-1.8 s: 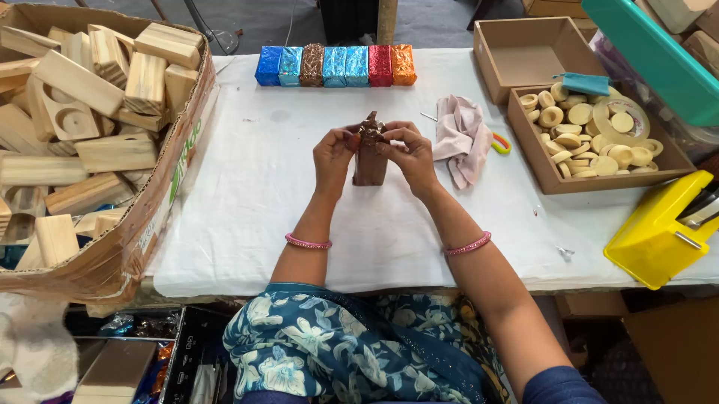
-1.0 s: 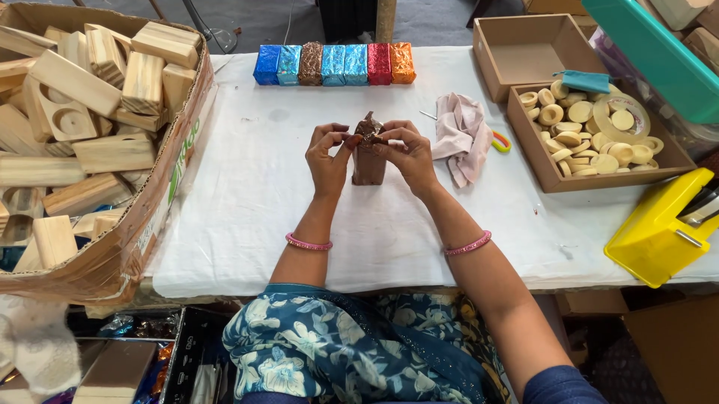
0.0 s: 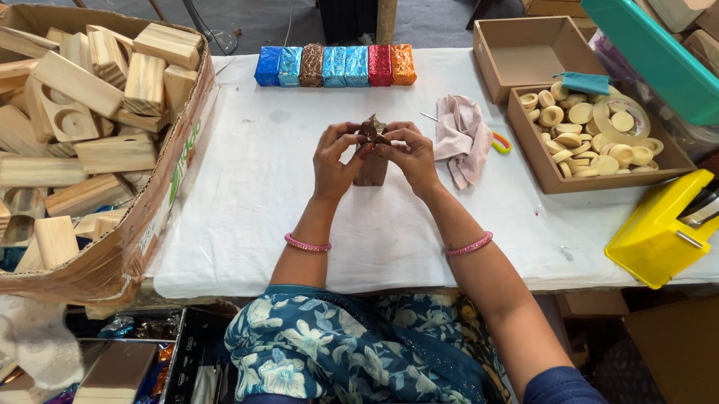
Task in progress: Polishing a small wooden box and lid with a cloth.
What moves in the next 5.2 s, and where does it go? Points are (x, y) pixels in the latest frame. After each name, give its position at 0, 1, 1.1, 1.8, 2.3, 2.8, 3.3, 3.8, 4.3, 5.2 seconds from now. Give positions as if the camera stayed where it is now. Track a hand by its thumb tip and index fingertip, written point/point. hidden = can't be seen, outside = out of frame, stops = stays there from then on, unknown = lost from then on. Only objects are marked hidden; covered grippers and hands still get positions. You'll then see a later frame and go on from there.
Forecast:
left hand: (369, 146)/(366, 138) (373, 150)/(360, 123) (372, 153)/(360, 121) (370, 148)/(371, 141) (369, 148)/(362, 126) (377, 152)/(377, 137) (376, 154)/(383, 145) (377, 156)/(383, 148) (381, 160)/(387, 150) (371, 146)/(375, 140)
right hand: (379, 147)/(381, 142) (387, 151)/(395, 125) (389, 153)/(394, 122) (386, 151)/(392, 119) (383, 150)/(372, 145) (386, 148)/(378, 145) (385, 149)/(384, 142) (391, 134)/(391, 128) (396, 131)/(390, 131) (384, 142)/(381, 139)

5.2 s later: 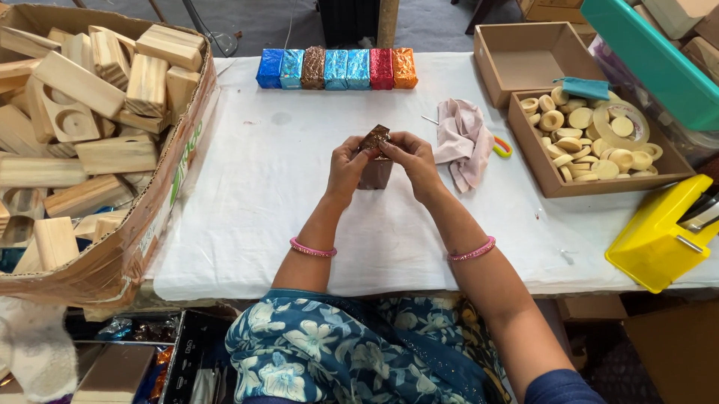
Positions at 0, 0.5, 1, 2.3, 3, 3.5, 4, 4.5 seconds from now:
left hand: (372, 148)/(376, 142) (367, 151)/(369, 146) (364, 152)/(367, 146) (377, 160)/(373, 149) (382, 164)/(377, 150) (383, 164)/(377, 151) (381, 160)/(377, 150) (377, 158)/(376, 147)
right hand: (385, 144)/(382, 141) (385, 150)/(380, 144) (379, 154)/(378, 147) (383, 154)/(378, 144) (387, 157)/(391, 153) (389, 157)/(388, 145) stops

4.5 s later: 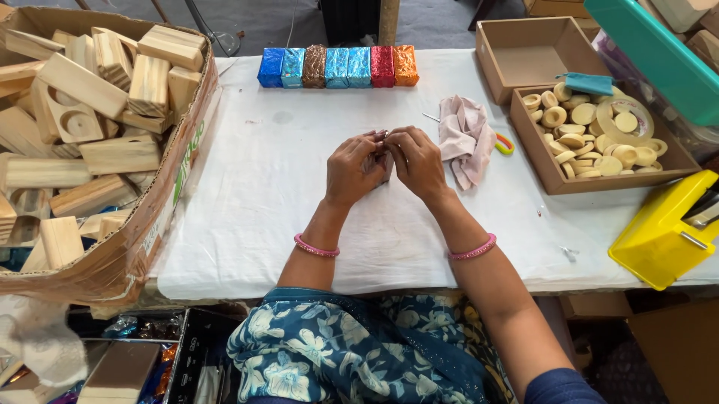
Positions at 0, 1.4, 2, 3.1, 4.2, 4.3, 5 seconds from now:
right hand: (390, 144)/(390, 140) (399, 143)/(392, 140) (403, 142)/(390, 132) (404, 143)/(391, 136) (463, 155)/(469, 146) (493, 174)/(501, 165) (702, 209)/(701, 218)

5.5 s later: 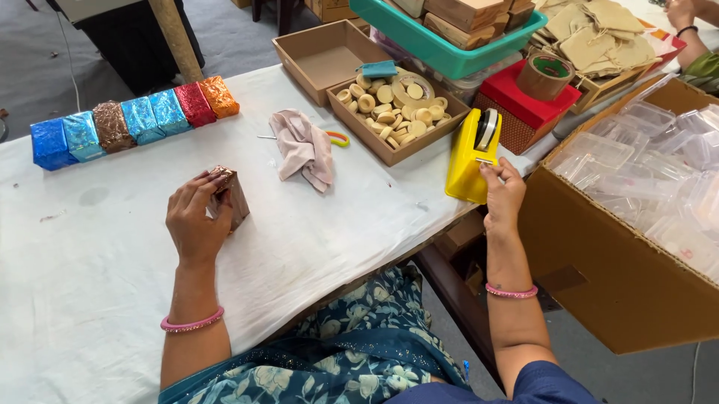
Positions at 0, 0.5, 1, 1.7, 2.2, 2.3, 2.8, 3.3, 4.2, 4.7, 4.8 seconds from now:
brown foil-wrapped box: (230, 199) (233, 195) (240, 196) (241, 193) (240, 193) (242, 193) (243, 191) (243, 192) (243, 191) (258, 168) (260, 161)
left hand: (223, 196)/(219, 181) (228, 193)/(225, 179) (243, 194)/(230, 178) (248, 196)/(221, 173) (249, 198)/(217, 171) (250, 199)/(218, 172) (250, 200)/(220, 165) (246, 199)/(214, 161) (254, 199)/(214, 163) (272, 222)/(245, 176) (274, 223)/(254, 188)
right hand: (484, 165)/(484, 170) (479, 182)/(483, 182) (347, 202)/(343, 199) (243, 167)/(247, 146) (245, 178)/(245, 159) (248, 179)/(247, 161) (246, 179)/(249, 165) (250, 185)/(259, 170) (249, 202)/(247, 160) (264, 193)/(276, 165) (265, 186)/(275, 159)

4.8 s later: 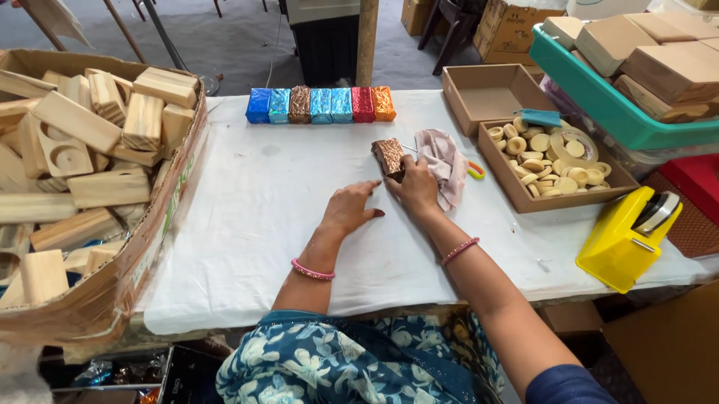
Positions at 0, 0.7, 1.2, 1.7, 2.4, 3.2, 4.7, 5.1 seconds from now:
brown foil-wrapped box: (390, 157) (419, 120) (410, 104) (405, 99) stops
pale pink cloth: (443, 165) (443, 165) (443, 165) (443, 165) (454, 119) (356, 140) (357, 105) (421, 84)
small wooden box with swivel lid: (44, 276) (44, 276) (44, 276) (44, 276) (44, 276) outside (343, 147) (373, 155)
left hand: (383, 214)/(378, 178) (382, 207)/(384, 185) (388, 208)/(392, 188) (387, 211)/(390, 191) (385, 207)/(385, 184) (65, 225)/(13, 221) (332, 145)/(350, 137) (357, 146)/(378, 152)
right hand: (386, 180)/(403, 159) (414, 131)/(432, 119) (403, 116)/(419, 103) (412, 117)/(413, 99) (450, 147)/(455, 137) (374, 174)/(376, 159) (352, 180)/(353, 160) (402, 152)/(396, 138)

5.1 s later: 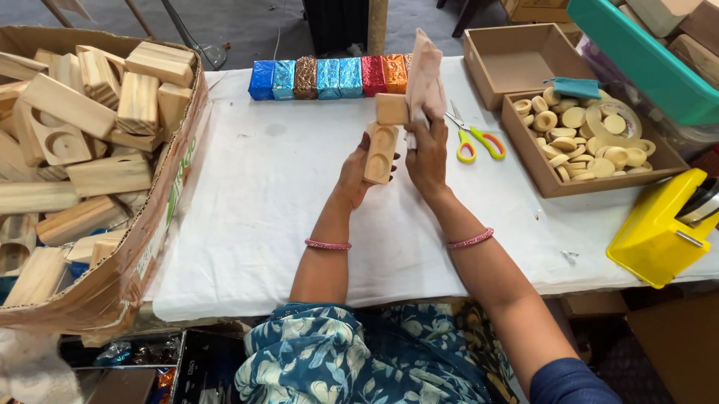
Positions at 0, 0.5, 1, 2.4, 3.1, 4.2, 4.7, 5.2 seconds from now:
pale pink cloth: (425, 84) (395, 142) (381, 139) (423, 154) (448, 140) (385, 185) (382, 200) (368, 113)
small wooden box with swivel lid: (382, 146) (370, 134) (371, 133) (433, 151) (451, 152) (370, 148) (369, 168) (368, 72)
left hand: (366, 134)/(388, 140) (366, 141)/(363, 130) (348, 135)/(359, 130) (409, 132)/(410, 137) (418, 192)/(404, 175) unknown
right hand: (413, 140)/(407, 125) (377, 165)/(374, 139) (375, 166)/(370, 150) (416, 153)/(420, 138) (427, 143)/(438, 132) (382, 204)/(383, 186) (380, 219)/(383, 204) (366, 140)/(369, 123)

